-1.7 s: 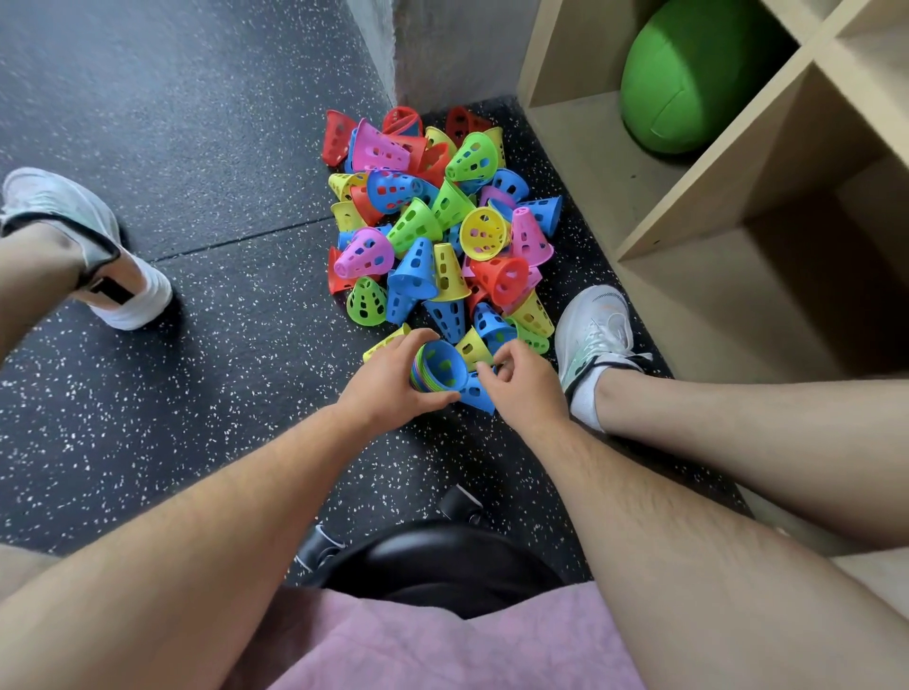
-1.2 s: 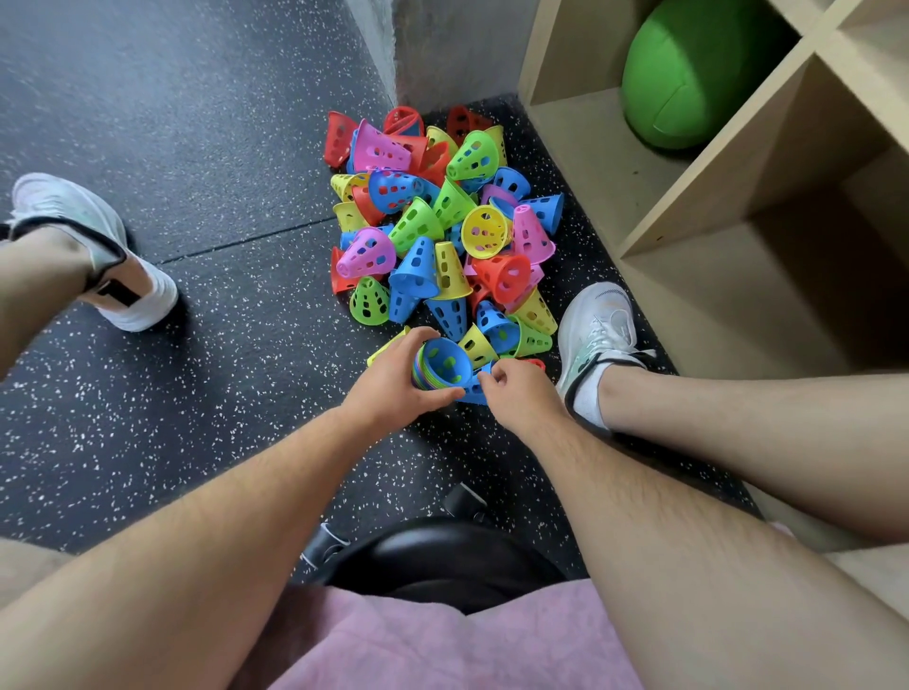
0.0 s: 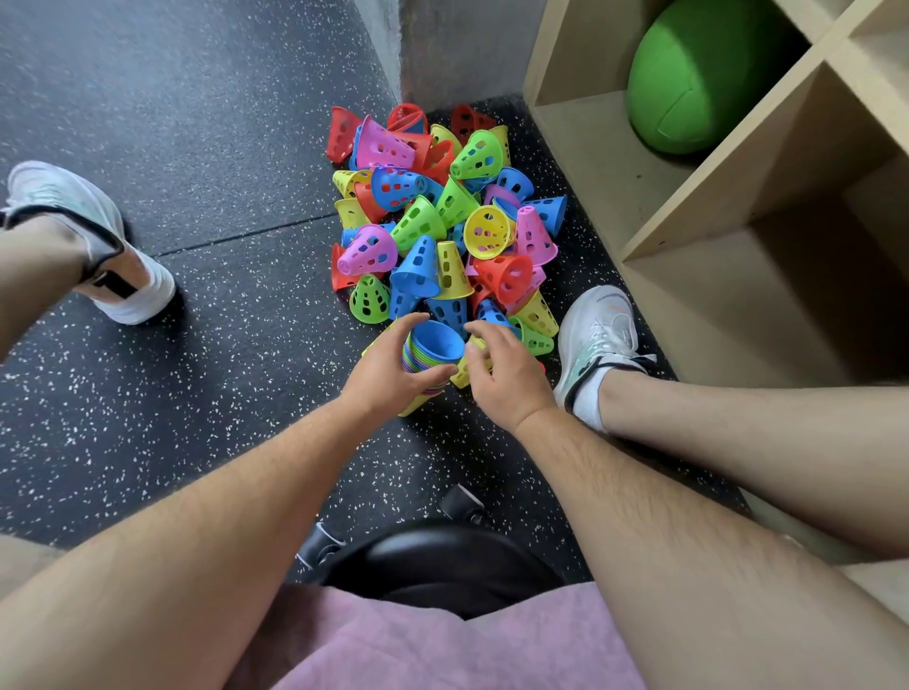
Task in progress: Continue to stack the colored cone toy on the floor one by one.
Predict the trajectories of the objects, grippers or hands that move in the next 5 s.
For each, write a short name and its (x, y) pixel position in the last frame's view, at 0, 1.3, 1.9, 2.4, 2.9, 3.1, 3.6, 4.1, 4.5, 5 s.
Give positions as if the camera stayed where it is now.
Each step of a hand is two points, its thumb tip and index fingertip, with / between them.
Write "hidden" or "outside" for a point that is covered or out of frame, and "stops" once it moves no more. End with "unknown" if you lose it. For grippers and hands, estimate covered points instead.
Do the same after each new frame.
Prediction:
stack of colored cones: (430, 351) (422, 352) (425, 353) (475, 370) (471, 368) (468, 367) (434, 347) (391, 317) (330, 321) (246, 317)
yellow perforated cone: (470, 360) (478, 323) (432, 344) (484, 366) (478, 363) (475, 360) (441, 336) hidden hidden hidden
red perforated cone: (523, 388) (523, 388) (529, 382) (532, 379) (518, 387) (518, 389) (502, 312) (367, 308) (267, 312) (137, 311)
yellow perforated cone: (377, 411) (377, 411) (377, 411) (377, 411) (377, 411) (377, 411) (377, 411) (377, 411) (377, 411) (218, 417)
left hand: (456, 366)/(428, 311) (448, 368)/(420, 316) (452, 373)/(423, 318) (495, 402)/(476, 343) (495, 398)/(472, 337) (490, 395)/(466, 336) (460, 369)/(431, 316) (417, 343)/(386, 281) (361, 342)/(327, 291) (282, 334)/(230, 288)
right hand: (472, 343)/(467, 326) (505, 310)/(495, 310) (458, 349)/(451, 333) (514, 382)/(523, 359) (494, 405)/(507, 352) (490, 404)/(503, 366) (475, 313)/(505, 301) (404, 326)/(417, 297) (375, 381)/(376, 377) (283, 442)/(263, 389)

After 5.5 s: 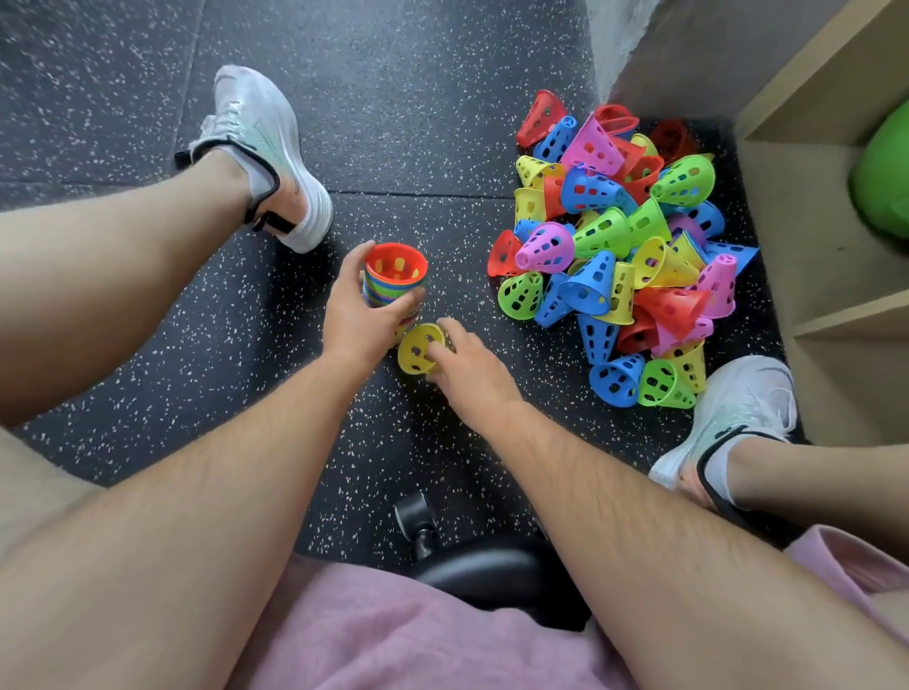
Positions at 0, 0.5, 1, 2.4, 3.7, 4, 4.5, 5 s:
stack of colored cones: (392, 276) (464, 294) (554, 323) (633, 366) (636, 365) (636, 364) (629, 364) (597, 361)
red perforated cone: (396, 265) (472, 285) hidden hidden hidden hidden hidden hidden
yellow perforated cone: (422, 349) (539, 245) (637, 326) (748, 384) hidden hidden hidden hidden
blue perforated cone: (618, 380) (618, 380) (618, 380) (703, 343) (643, 352) (641, 350) hidden hidden
green perforated cone: (665, 386) (665, 386) (665, 386) (665, 386) (686, 379) (740, 341) (644, 344) (589, 327)
left hand: (423, 296)/(380, 246) (493, 321)/(463, 262) (575, 356)/(555, 281) (655, 402)/(643, 330) (644, 403)/(648, 329) (649, 403)/(642, 323) (639, 393)/(625, 313) (638, 350)/(595, 308)
right hand: (432, 373)/(434, 349) (521, 265)/(540, 251) (567, 327)/(579, 300) (703, 332)/(731, 327) (679, 376)/(703, 373) (733, 326)/(753, 337) (639, 348)/(652, 328) (619, 302)/(605, 301)

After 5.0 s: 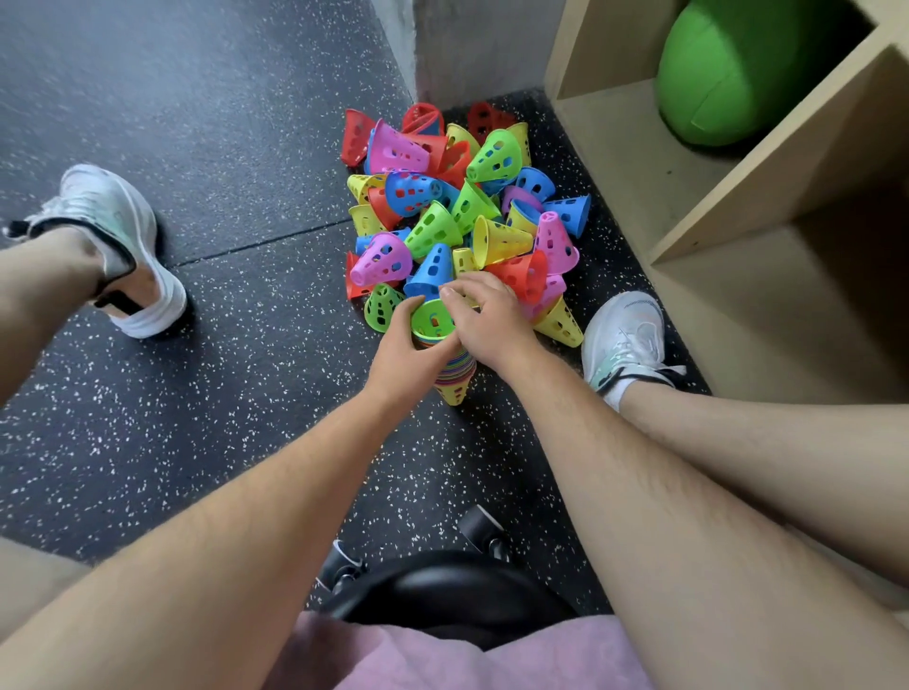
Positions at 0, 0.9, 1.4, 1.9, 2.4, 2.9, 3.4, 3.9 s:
stack of colored cones: (446, 353) (462, 350) (447, 342) (353, 281) (313, 252) (322, 218) (326, 228) (293, 204)
green perforated cone: (433, 322) (461, 333) hidden hidden hidden hidden hidden hidden
blue perforated cone: (432, 272) (468, 299) (448, 316) (355, 260) (315, 240) (325, 209) (320, 215) hidden
pink perforated cone: (382, 260) (382, 260) (382, 260) (382, 260) (377, 249) (372, 250) (343, 195) (292, 187)
left hand: (470, 331)/(435, 302) (496, 346)/(463, 317) (476, 373)/(447, 322) (379, 317)/(351, 246) (336, 270)/(294, 219) (342, 240)/(301, 185) (354, 256)/(304, 180) (320, 231)/(268, 167)
right hand: (447, 291)/(440, 292) (447, 283)/(484, 257) (422, 339)/(449, 287) (335, 249)/(372, 231) (359, 244)/(404, 230) (361, 212)/(392, 233) (329, 211)/(344, 192) (298, 174)/(312, 181)

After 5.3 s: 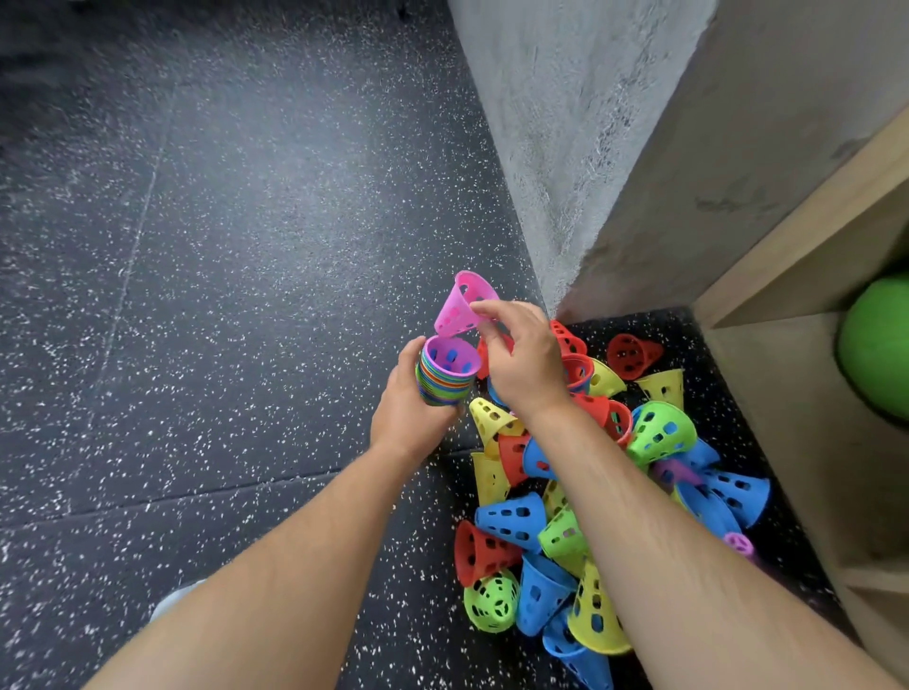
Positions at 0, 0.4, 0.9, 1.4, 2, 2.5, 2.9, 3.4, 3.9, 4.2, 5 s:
stack of colored cones: (446, 373) (444, 352) (450, 344) (450, 344) (466, 346) (474, 347) (518, 336) (523, 335) (522, 338) (524, 335) (507, 330)
pink perforated cone: (452, 356) (444, 338) hidden hidden hidden hidden hidden hidden hidden hidden hidden
pink perforated cone: (464, 303) (465, 305) (453, 330) (455, 330) (470, 332) hidden hidden hidden hidden hidden hidden
red perforated cone: (486, 356) (486, 356) (486, 356) (485, 348) (506, 287) (480, 334) (524, 324) (529, 322) (522, 326) hidden hidden
red perforated cone: (567, 341) (567, 341) (567, 341) (567, 341) (567, 341) (567, 341) (560, 334) (571, 328) (539, 313) (528, 325) (513, 319)
blue perforated cone: (515, 382) (515, 382) (515, 382) (515, 382) (515, 382) (515, 382) (515, 382) (515, 382) (515, 382) (515, 382) (523, 362)
left hand: (468, 401)/(434, 340) (464, 384)/(442, 326) (470, 370)/(435, 302) (469, 366)/(438, 305) (477, 374)/(453, 301) (487, 373)/(459, 295) (527, 367)/(504, 289) (531, 363)/(512, 286) (531, 369)/(512, 288) (534, 364)/(511, 291) (516, 365)/(490, 291)
right hand: (484, 322)/(475, 309) (481, 329)/(474, 317) (479, 346)/(469, 326) (481, 352)/(487, 321) (535, 295)/(527, 288) (519, 334)/(518, 314) (564, 328)/(566, 323) (568, 331)/(557, 330) (565, 327)/(554, 313) (577, 340)/(567, 322) (520, 359)/(529, 350)

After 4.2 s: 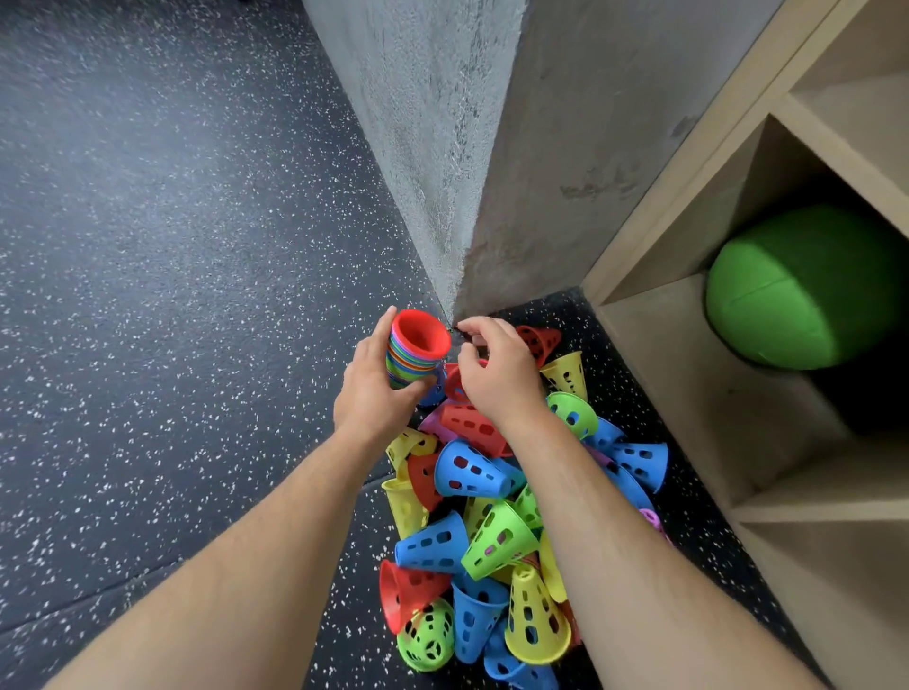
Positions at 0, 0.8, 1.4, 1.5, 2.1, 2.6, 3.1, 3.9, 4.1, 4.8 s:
stack of colored cones: (415, 350) (396, 347) (367, 371) (361, 377) (347, 459) (343, 483) (364, 532) (365, 537) (360, 528) (353, 535)
red perforated cone: (422, 334) (399, 330) (369, 356) (365, 362) (351, 454) hidden hidden hidden hidden hidden
blue perforated cone: (433, 387) (423, 375) (425, 306) (406, 311) (384, 428) (346, 482) (371, 522) (371, 528) (367, 518) hidden
blue perforated cone: (470, 471) (470, 471) (470, 471) (470, 471) (470, 471) (470, 471) (455, 462) (456, 440) (449, 425) (366, 476)
left hand: (432, 378)/(392, 304) (413, 382)/(370, 307) (397, 403)/(347, 333) (393, 410)/(343, 336) (383, 510)/(346, 423) (377, 521)/(341, 452) (382, 577)/(366, 502) (386, 585)/(367, 510) (382, 579)/(361, 504) (384, 585)/(356, 506)
right hand: (470, 346)/(458, 328) (419, 372)/(429, 360) (429, 332)/(454, 268) (414, 339)/(423, 256) (348, 441)/(409, 399) (331, 533)/(361, 447) (444, 509)/(442, 452) (460, 486)/(453, 420) (434, 482)/(457, 425) (363, 589)/(390, 464)

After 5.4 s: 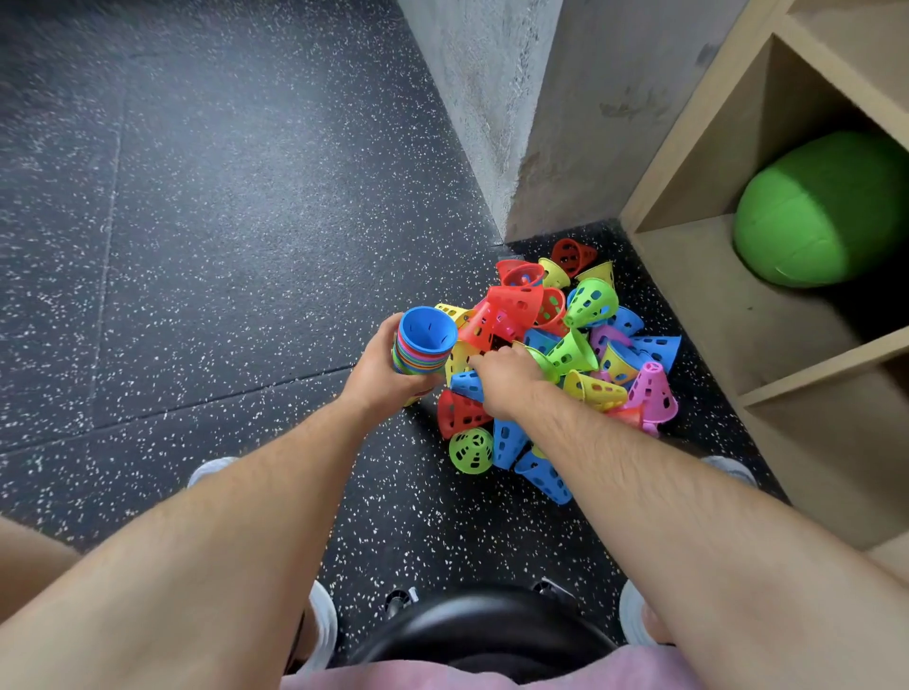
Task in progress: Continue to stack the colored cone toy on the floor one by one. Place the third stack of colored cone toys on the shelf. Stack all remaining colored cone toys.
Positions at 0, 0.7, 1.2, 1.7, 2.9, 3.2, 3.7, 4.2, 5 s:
blue perforated cone: (467, 384) (472, 377) (473, 302) (438, 331) hidden hidden hidden hidden hidden
right hand: (497, 392)/(479, 367) (473, 389)/(477, 360) (462, 308)/(479, 287) (415, 365)/(433, 291) unknown

